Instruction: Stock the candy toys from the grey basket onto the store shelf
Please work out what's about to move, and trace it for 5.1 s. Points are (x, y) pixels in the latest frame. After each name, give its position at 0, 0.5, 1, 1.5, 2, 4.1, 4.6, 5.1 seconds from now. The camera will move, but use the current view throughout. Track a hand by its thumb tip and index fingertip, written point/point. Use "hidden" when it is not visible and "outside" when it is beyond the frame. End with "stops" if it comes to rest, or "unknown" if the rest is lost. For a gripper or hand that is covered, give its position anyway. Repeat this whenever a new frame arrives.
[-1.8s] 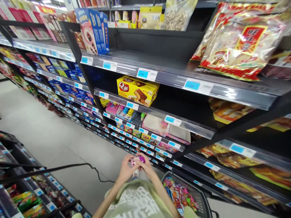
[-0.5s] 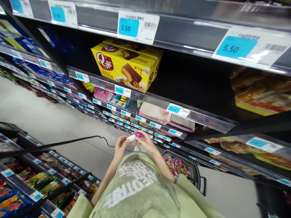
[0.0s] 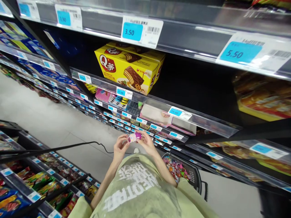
small candy bottle with purple cap: (135, 137) (131, 138) (126, 109) (134, 107) (138, 109) stops
left hand: (129, 142)/(128, 140) (135, 145)/(133, 138) (132, 111)/(129, 109) (138, 110)/(135, 107) (140, 112)/(139, 105) unknown
right hand: (138, 140)/(137, 133) (136, 139)/(135, 135) (145, 136)/(144, 135) (146, 136)/(145, 136) (145, 137)/(144, 136) (119, 155)/(117, 151) (114, 168)/(113, 163) (115, 179)/(117, 172)

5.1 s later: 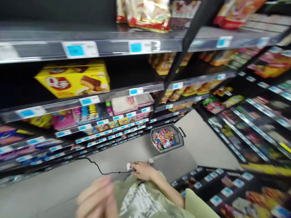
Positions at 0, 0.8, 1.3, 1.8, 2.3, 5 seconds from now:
left hand: (123, 172)/(120, 161) (182, 171)/(185, 171) (174, 144)/(174, 147) (168, 134)/(169, 136) (167, 133)/(167, 134) (180, 138)/(182, 140)

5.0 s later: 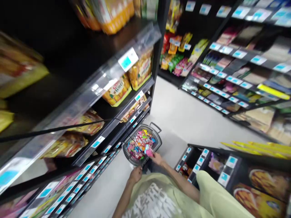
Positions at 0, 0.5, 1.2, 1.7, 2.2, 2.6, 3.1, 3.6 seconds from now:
pink toy with colourful candy balls: (149, 151) (148, 164) (139, 177) outside outside outside outside outside
left hand: (141, 170)/(144, 171) (145, 169)/(142, 157) (140, 182)/(137, 169) unknown
right hand: (150, 155)/(151, 159) (150, 169)/(151, 169) (141, 178)/(139, 168) unknown

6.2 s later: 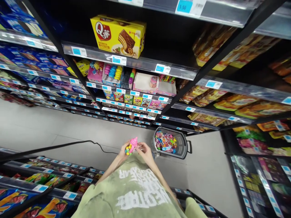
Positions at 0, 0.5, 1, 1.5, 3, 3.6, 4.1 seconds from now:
pink toy with colourful candy balls: (131, 146) (133, 147) (130, 149) (136, 145) (134, 142) (141, 145) (141, 140)
left hand: (131, 141)/(132, 142) (133, 143)/(133, 144) (131, 143)/(131, 147) (133, 143)/(133, 141) (132, 142)/(133, 141) (138, 146)/(139, 141) (139, 144)/(139, 136)
right hand: (136, 148)/(137, 145) (136, 150)/(137, 143) (134, 153)/(135, 142) (134, 148)/(137, 141) (133, 144)/(135, 140) (140, 146)/(140, 144) (141, 141)/(140, 138)

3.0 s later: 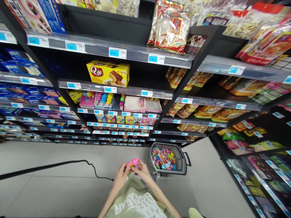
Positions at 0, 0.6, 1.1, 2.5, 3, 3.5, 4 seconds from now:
pink toy with colourful candy balls: (132, 165) (139, 168) (139, 162) (98, 130) (104, 128) (102, 131) (102, 131)
left hand: (129, 166)/(131, 165) (136, 169)/(137, 164) (138, 167)/(136, 158) (95, 130)/(99, 128) (101, 126)/(106, 130) (99, 129)/(104, 132) (99, 130)/(103, 132)
right hand: (131, 168)/(133, 163) (139, 169)/(138, 167) (139, 163)/(137, 160) (97, 129)/(101, 127) (105, 128)/(109, 126) (101, 133)/(108, 129) (103, 132)/(107, 129)

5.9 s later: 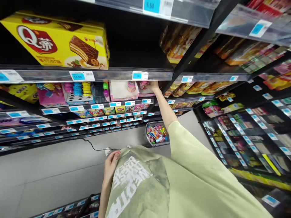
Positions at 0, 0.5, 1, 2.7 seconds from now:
left hand: (118, 152)/(119, 152) (123, 146)/(123, 145) (123, 145)/(123, 145) (122, 154)/(122, 159)

